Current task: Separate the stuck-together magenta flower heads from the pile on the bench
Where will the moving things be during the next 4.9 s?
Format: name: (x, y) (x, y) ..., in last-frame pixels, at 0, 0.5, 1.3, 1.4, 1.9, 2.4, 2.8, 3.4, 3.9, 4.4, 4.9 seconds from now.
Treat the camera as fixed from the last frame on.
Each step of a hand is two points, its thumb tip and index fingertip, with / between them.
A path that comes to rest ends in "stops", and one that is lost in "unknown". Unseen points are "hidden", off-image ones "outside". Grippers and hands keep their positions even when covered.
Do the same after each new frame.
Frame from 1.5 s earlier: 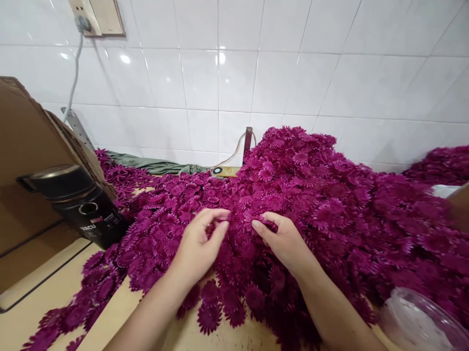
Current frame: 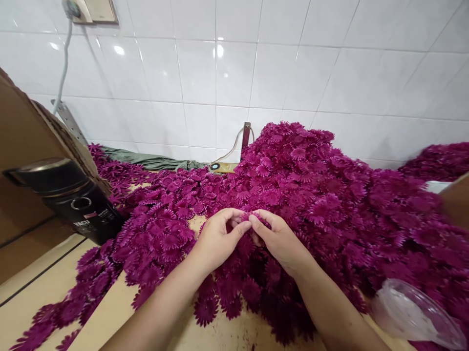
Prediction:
magenta flower head: (245, 220) (266, 219) hidden hidden hidden hidden hidden hidden hidden hidden hidden
magenta flower head: hidden hidden (260, 226) (259, 227) (253, 223) (249, 219) hidden hidden hidden hidden hidden
left hand: (245, 220)/(247, 218) (236, 217)/(244, 214) (233, 214)/(231, 204) (235, 218)/(234, 203) (247, 219)/(253, 216) (252, 218)/(250, 208) (220, 205)/(217, 204) (248, 220)/(241, 232) (246, 216)/(238, 232) (207, 219)/(204, 219) (249, 239)/(253, 243)
right hand: (248, 215)/(250, 225) (254, 218)/(253, 218) (252, 223)/(253, 235) (252, 220)/(255, 236) (248, 224)/(248, 230) (253, 219)/(258, 236) (256, 219)/(258, 229) (254, 217)/(257, 233) (245, 218)/(245, 223) (302, 223)/(310, 208) (264, 259)/(261, 230)

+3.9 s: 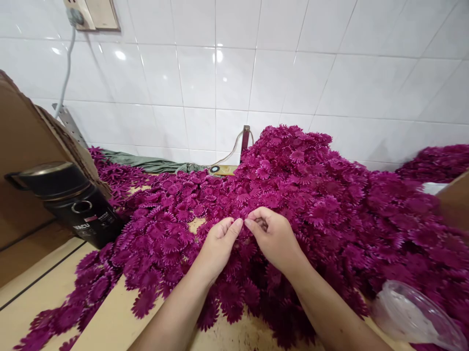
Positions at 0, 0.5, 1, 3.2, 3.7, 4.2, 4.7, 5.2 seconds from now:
magenta flower head: hidden hidden hidden hidden (264, 280) (264, 329) (257, 294) (247, 296)
left hand: (247, 219)/(240, 235) (209, 222)/(206, 222) (250, 242)/(254, 246) (239, 226)/(233, 234) (271, 274)/(263, 286) (280, 342)/(266, 334) (258, 300)/(256, 299) (251, 288)/(236, 305)
right hand: (246, 221)/(246, 226) (303, 225)/(311, 211) (265, 262)/(262, 232) (304, 177)/(305, 175) (262, 283)/(260, 277) (308, 243)/(299, 236) (258, 295)/(248, 281) (239, 305)/(241, 292)

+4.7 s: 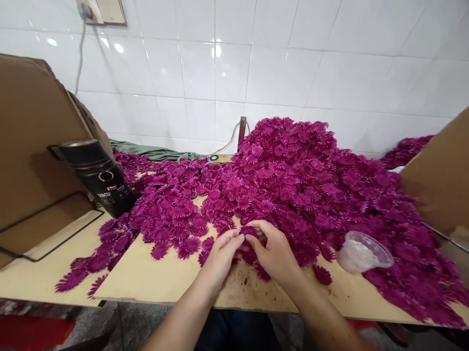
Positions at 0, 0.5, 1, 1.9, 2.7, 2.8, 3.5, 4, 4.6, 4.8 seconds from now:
magenta flower head: (248, 235) (240, 234) (238, 232) hidden hidden hidden hidden hidden hidden hidden
magenta flower head: hidden hidden hidden (233, 233) (237, 213) (237, 213) hidden hidden hidden hidden
magenta flower head: hidden hidden hidden hidden hidden hidden (240, 229) (218, 257) hidden hidden
magenta flower head: hidden hidden hidden hidden hidden hidden hidden hidden (235, 232) (244, 244)
left hand: (248, 236)/(247, 239) (243, 225)/(232, 241) (243, 233)/(233, 247) (236, 226)/(229, 242) (236, 215)/(229, 227) (235, 216)/(228, 229) (242, 226)/(247, 231) (222, 235)/(219, 239) (239, 221)/(232, 237) (248, 244)/(238, 255)
right hand: (249, 237)/(242, 229) (234, 240)/(236, 233) (246, 222)/(242, 229) (235, 236)/(234, 228) (244, 199)/(243, 204) (244, 200)/(243, 204) (238, 217)/(246, 228) unknown

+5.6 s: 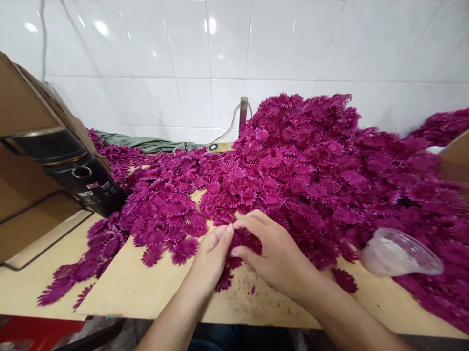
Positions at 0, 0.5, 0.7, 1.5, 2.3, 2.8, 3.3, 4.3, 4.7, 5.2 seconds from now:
magenta flower head: (242, 239) (237, 240) (237, 232) (244, 217) hidden hidden hidden hidden hidden hidden
magenta flower head: hidden hidden hidden hidden (239, 207) (243, 221) (301, 155) hidden hidden hidden
left hand: (238, 227)/(239, 245) (240, 240)/(234, 252) (238, 231)/(229, 247) (244, 222)/(236, 241) (236, 222)/(235, 224) (248, 231)/(245, 244) (250, 244)/(243, 263) (229, 214)/(225, 204) (233, 214)/(232, 212) (235, 229)/(234, 215)
right hand: (242, 243)/(235, 235) (285, 187)/(285, 191) (270, 202)/(266, 192) (249, 197)/(251, 203) (239, 205)/(245, 217) (233, 227)/(235, 229) (292, 153)/(284, 157) (264, 205)/(268, 202) (224, 229)/(227, 227) (259, 200)/(258, 210)

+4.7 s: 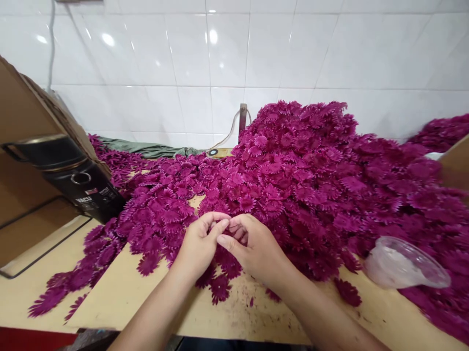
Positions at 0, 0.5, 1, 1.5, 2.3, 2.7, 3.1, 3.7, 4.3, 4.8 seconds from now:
magenta flower head: (228, 230) (231, 237) (236, 236) (232, 251) (238, 230) (241, 217) (232, 235) (234, 238) (195, 263) hidden
left hand: (231, 221)/(230, 220) (233, 237)/(232, 222) (241, 227)/(238, 225) (235, 241)/(232, 222) (235, 225)/(235, 224) (230, 220)/(230, 217) (227, 230)/(228, 218) (237, 227)/(235, 224) (201, 231)/(203, 224) (232, 239)/(239, 237)
right hand: (221, 237)/(225, 235) (258, 207)/(257, 217) (236, 242)/(235, 245) (287, 191)/(287, 197) (241, 224)/(246, 237) (264, 194)/(265, 206) (278, 195)/(285, 184) (231, 239)/(235, 243) (297, 196)/(300, 205) (255, 231)/(258, 221)

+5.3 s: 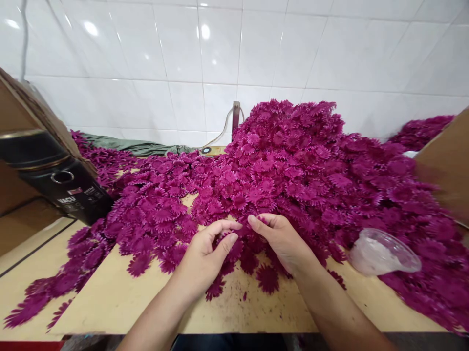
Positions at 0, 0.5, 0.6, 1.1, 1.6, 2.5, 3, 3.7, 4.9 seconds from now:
magenta flower head: hidden (216, 212) (217, 211) (227, 227) (211, 245) (225, 232) (195, 247) hidden hidden
left hand: (237, 234)/(243, 225) (219, 215)/(220, 219) (219, 218)/(220, 213) (233, 221)/(231, 218) (222, 235)/(218, 214) (235, 227)/(232, 222) (204, 227)/(201, 217) (234, 220)/(234, 225) (185, 217)/(188, 217)
right hand: (246, 218)/(250, 232) (259, 209)/(270, 232) (262, 209)/(268, 217) (225, 235)/(230, 237) (289, 189)/(292, 188) (225, 242)/(228, 242) (288, 193)/(288, 195) (225, 236)/(228, 247) (284, 215)/(284, 212)

